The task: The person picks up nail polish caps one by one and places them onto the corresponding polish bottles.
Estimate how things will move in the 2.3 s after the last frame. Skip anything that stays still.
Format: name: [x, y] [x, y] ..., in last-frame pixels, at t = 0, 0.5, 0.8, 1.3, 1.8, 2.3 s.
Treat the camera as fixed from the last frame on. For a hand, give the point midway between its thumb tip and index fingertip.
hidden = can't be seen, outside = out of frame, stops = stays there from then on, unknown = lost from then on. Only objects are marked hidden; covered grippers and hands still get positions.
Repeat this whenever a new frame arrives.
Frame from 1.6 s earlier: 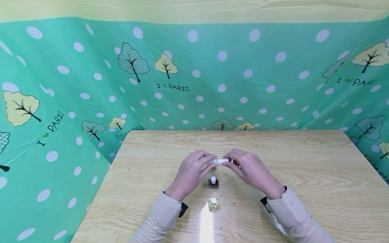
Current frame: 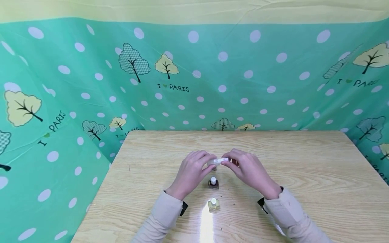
pale lavender nail polish bottle: [212, 162] [212, 161] [211, 159] [210, 155] [211, 149] [211, 151]
white nail polish cap: [223, 160] [223, 159] [222, 156] [220, 153] [217, 145] [213, 147]
left hand: [214, 164] [213, 163] [213, 160] [211, 156] [208, 150] [206, 153]
right hand: [220, 163] [219, 162] [218, 159] [220, 156] [222, 155] [225, 159]

